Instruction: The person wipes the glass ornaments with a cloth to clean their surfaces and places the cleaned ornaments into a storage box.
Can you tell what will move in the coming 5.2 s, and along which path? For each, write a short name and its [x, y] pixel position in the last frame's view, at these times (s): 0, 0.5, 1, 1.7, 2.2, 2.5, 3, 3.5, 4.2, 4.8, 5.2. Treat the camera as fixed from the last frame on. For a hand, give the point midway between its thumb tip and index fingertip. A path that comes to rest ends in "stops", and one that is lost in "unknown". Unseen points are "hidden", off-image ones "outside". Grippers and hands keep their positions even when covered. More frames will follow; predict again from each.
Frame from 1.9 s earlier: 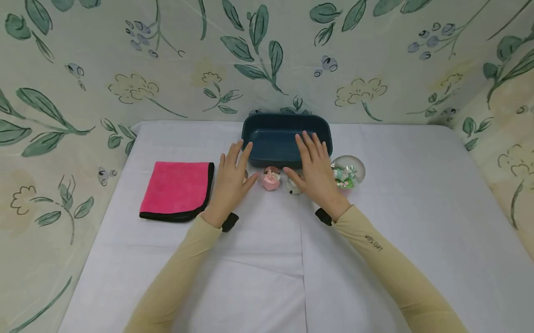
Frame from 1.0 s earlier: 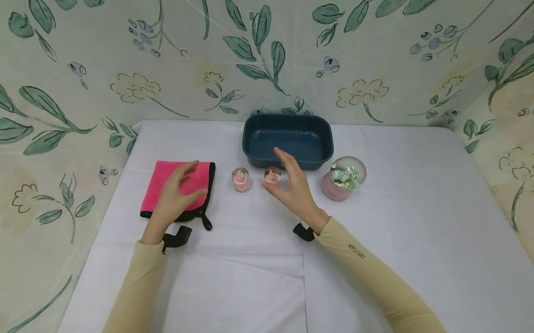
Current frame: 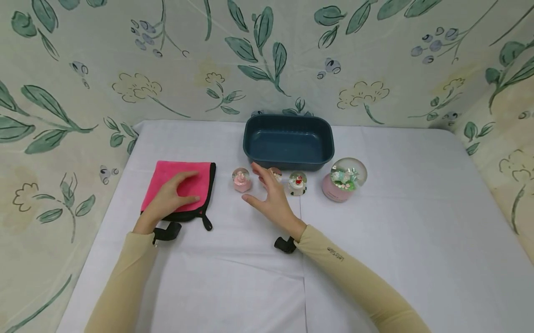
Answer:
pink cloth with black trim: [179, 190] [179, 190] [179, 190] [180, 189] [181, 189] [181, 190] [194, 188] [208, 177] [241, 168] [250, 171] [262, 176]
small snow globe with pink base: [242, 179] [242, 179] [242, 179] [240, 181] [238, 183] [238, 184] [239, 185] [252, 177] [276, 172] [281, 168] [285, 168]
left hand: [201, 185] [204, 189] [204, 189] [203, 191] [203, 193] [201, 190] [202, 176] [209, 162] [232, 155] [244, 158] [258, 161]
right hand: [251, 181] [246, 181] [245, 180] [245, 181] [243, 184] [243, 186] [244, 186] [257, 180] [281, 174] [290, 169] [294, 168]

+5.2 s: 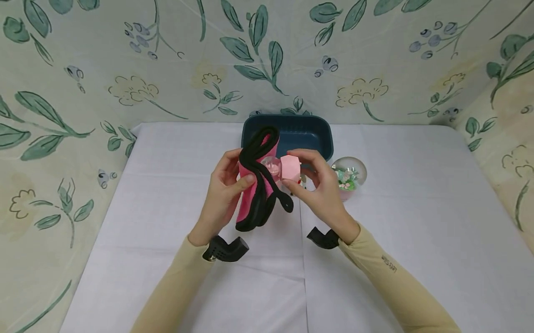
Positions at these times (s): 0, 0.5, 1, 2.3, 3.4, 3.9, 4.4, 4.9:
pink cloth with black trim: [257, 179] [267, 188] [269, 191] [262, 189] [263, 191] [266, 192] [262, 190] [261, 188]
small snow globe with pink base: [281, 169] [286, 175] [288, 180] [279, 180] [281, 182] [284, 183] [281, 182] [279, 179]
left hand: [254, 163] [279, 174] [281, 182] [270, 177] [272, 181] [275, 183] [270, 179] [269, 178]
right hand: [291, 169] [299, 175] [297, 178] [288, 185] [293, 187] [293, 178] [291, 184] [288, 179]

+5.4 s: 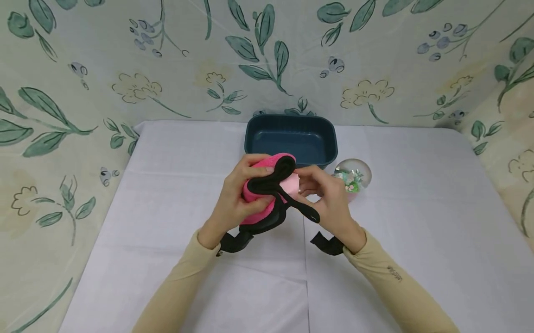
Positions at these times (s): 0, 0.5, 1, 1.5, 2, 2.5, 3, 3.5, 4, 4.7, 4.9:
pink cloth with black trim: [268, 191] [265, 188] [268, 192] [264, 189] [269, 192] [265, 188] [257, 186] [258, 186] [261, 188] [267, 191] [267, 194]
small snow globe with pink base: [285, 185] [283, 183] [286, 186] [283, 185] [287, 187] [288, 182] [290, 176] [295, 174] [305, 173] [293, 182] [290, 182]
left hand: [277, 183] [272, 180] [277, 185] [272, 180] [279, 190] [274, 182] [262, 174] [262, 174] [265, 176] [272, 178] [272, 179]
right hand: [294, 185] [294, 188] [296, 190] [294, 189] [297, 187] [300, 184] [303, 181] [303, 176] [305, 173] [295, 185] [298, 186]

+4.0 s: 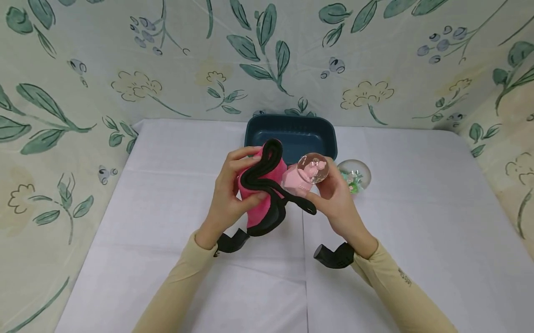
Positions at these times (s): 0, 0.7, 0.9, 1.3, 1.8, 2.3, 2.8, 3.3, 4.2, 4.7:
pink cloth with black trim: [263, 187] [268, 191] [268, 194] [270, 197] [272, 197] [271, 199] [270, 198] [269, 203] [269, 203] [276, 202]
small snow globe with pink base: [306, 173] [294, 182] [292, 181] [294, 188] [293, 187] [291, 189] [290, 188] [288, 191] [289, 190] [293, 191]
left hand: [267, 175] [273, 177] [273, 178] [282, 189] [280, 189] [279, 189] [277, 186] [276, 190] [276, 187] [283, 193]
right hand: [306, 173] [296, 184] [300, 186] [303, 191] [302, 184] [302, 193] [298, 188] [300, 194] [300, 195] [300, 188]

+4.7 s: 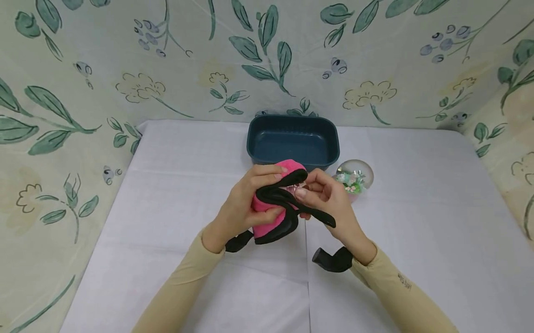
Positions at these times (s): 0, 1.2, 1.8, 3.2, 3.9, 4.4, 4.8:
pink cloth with black trim: [277, 202] [267, 202] [279, 201] [259, 197] [227, 189] [221, 190] [218, 192]
small snow globe with pink base: [295, 191] [287, 183] [298, 193] [297, 181] [292, 136] [276, 123] [272, 119]
left hand: [284, 193] [270, 180] [288, 197] [258, 182] [222, 173] [217, 175] [213, 176]
right hand: [301, 188] [298, 190] [303, 185] [305, 175] [296, 127] [280, 113] [276, 110]

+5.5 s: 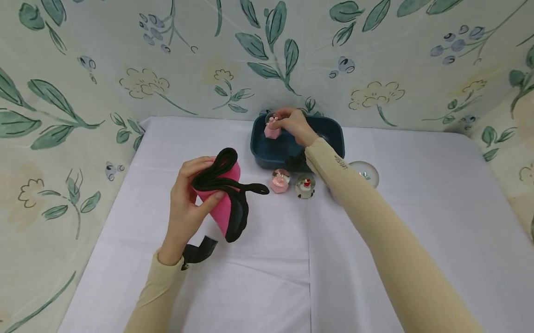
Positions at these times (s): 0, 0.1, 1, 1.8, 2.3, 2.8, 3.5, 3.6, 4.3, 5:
left hand: [219, 177] [219, 177] [219, 178] [222, 179] [222, 178] [222, 179] [223, 179] [224, 180] [227, 181] [230, 178]
right hand: [276, 118] [275, 119] [271, 123] [271, 126] [281, 102] [300, 119] [295, 174] [292, 177] [285, 180] [281, 179]

